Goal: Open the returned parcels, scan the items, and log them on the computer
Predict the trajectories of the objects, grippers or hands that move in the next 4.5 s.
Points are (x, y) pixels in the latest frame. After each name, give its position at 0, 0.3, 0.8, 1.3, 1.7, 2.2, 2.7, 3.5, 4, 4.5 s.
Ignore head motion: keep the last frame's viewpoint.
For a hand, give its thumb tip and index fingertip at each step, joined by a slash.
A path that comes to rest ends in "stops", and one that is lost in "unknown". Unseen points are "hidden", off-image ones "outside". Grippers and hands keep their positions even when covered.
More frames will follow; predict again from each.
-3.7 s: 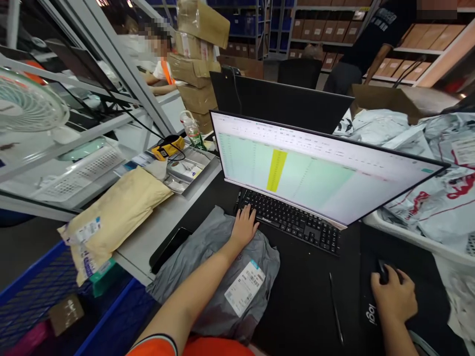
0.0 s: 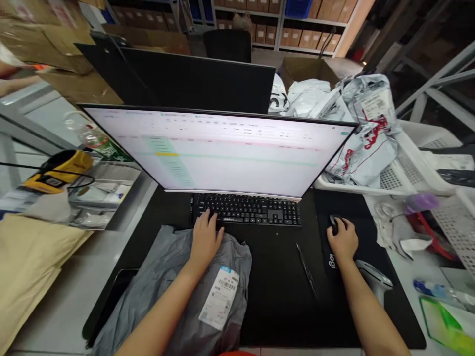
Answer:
gray plastic mailer bag: (184, 295) (184, 295) (184, 295) (184, 295) (184, 295) (184, 295) (184, 295) (184, 295) (184, 295) (197, 299)
left hand: (222, 226)/(217, 213) (218, 238)/(215, 226) (218, 238)/(216, 226) (217, 242)/(214, 233) (216, 245)/(214, 235) (209, 259)/(208, 248) (210, 264)/(210, 253) (210, 271)/(211, 258) (178, 289)/(179, 275) (145, 313)/(136, 303)

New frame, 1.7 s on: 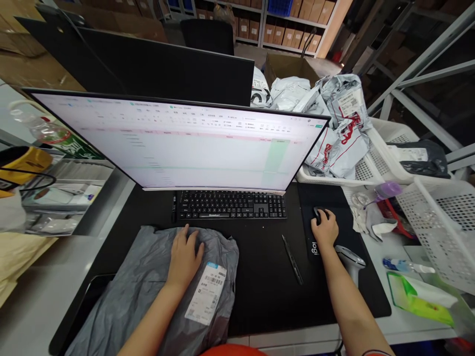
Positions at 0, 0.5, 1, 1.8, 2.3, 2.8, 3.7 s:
gray plastic mailer bag: (165, 295) (165, 295) (165, 295) (165, 295) (165, 295) (182, 299) (184, 307)
black computer mouse: (319, 216) (318, 214) (318, 213) (312, 217) (312, 218) (314, 219) (321, 230)
left hand: (201, 242)/(199, 233) (194, 257)/(193, 246) (195, 262)/(194, 251) (195, 269)/(196, 256) (160, 291)/(161, 276) (122, 320)/(112, 311) (160, 352)/(143, 337)

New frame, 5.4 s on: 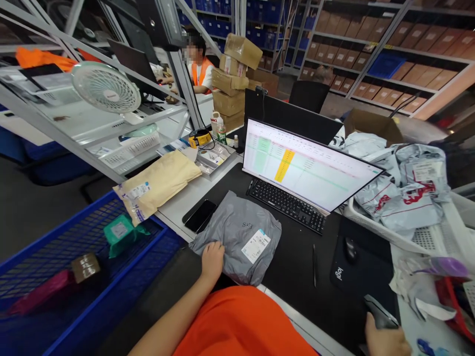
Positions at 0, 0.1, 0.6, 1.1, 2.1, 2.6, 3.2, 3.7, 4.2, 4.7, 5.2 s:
gray plastic mailer bag: (240, 235) (240, 235) (243, 236) (246, 235) (251, 233) (259, 229) (251, 242) (240, 234) (237, 233) (236, 232) (229, 236)
gray barcode scanner: hidden (372, 304) hidden hidden (379, 316) stops
slim black utility knife: (314, 265) (314, 265) (314, 265) (314, 265) (314, 265) (313, 258) (315, 256) (256, 236) (287, 213) (302, 254) (302, 254)
left hand: (221, 250)/(223, 250) (221, 250)/(223, 250) (215, 249)/(211, 243) (206, 241)/(203, 240) (211, 236)/(209, 240) (223, 239)/(222, 243) (221, 241)/(220, 243) (220, 236)/(221, 235) (211, 241)/(211, 242) (216, 231)/(213, 236) (207, 237)/(204, 248)

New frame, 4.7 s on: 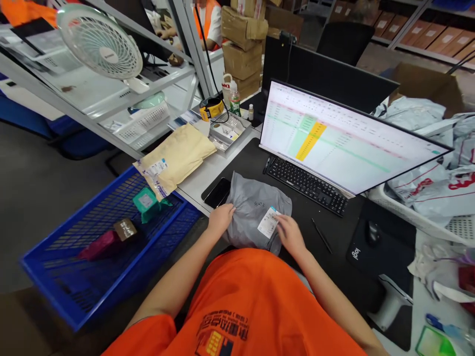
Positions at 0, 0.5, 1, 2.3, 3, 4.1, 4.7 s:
gray plastic mailer bag: (257, 213) (249, 218) (242, 218) (241, 210) (260, 216) (272, 221) (272, 215)
left hand: (235, 209)/(233, 214) (228, 215)/(226, 225) (228, 219)/(223, 229) (226, 208)/(221, 215) (245, 214)/(245, 207) (244, 203)/(242, 190) (248, 245)/(251, 251)
right hand: (280, 226)/(275, 216) (232, 227)/(232, 210) (231, 225)/(227, 213) (242, 236)/(248, 227) (247, 232)/(253, 229) (297, 248)/(305, 258) (250, 235)/(245, 236)

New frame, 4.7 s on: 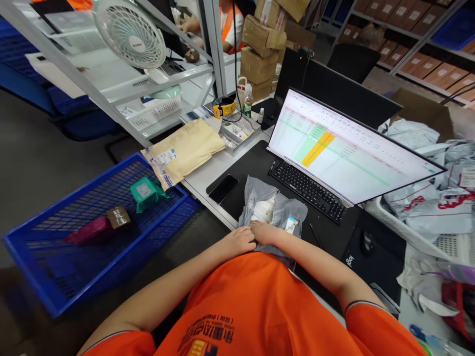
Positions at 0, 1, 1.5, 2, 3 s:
gray plastic mailer bag: (273, 216) (278, 172) (228, 176) (232, 191) (232, 191)
gray barcode scanner: (387, 300) (387, 300) (387, 300) (387, 300) (332, 254)
white and peach pouch: (263, 211) (331, 201) (304, 213) (286, 220) (273, 215)
left hand: (250, 241)/(252, 248) (280, 232)/(282, 228) (256, 215)/(254, 196) (263, 216)/(260, 213) (266, 216)/(257, 212)
right hand: (252, 232)/(248, 232) (379, 189)/(351, 180) unknown

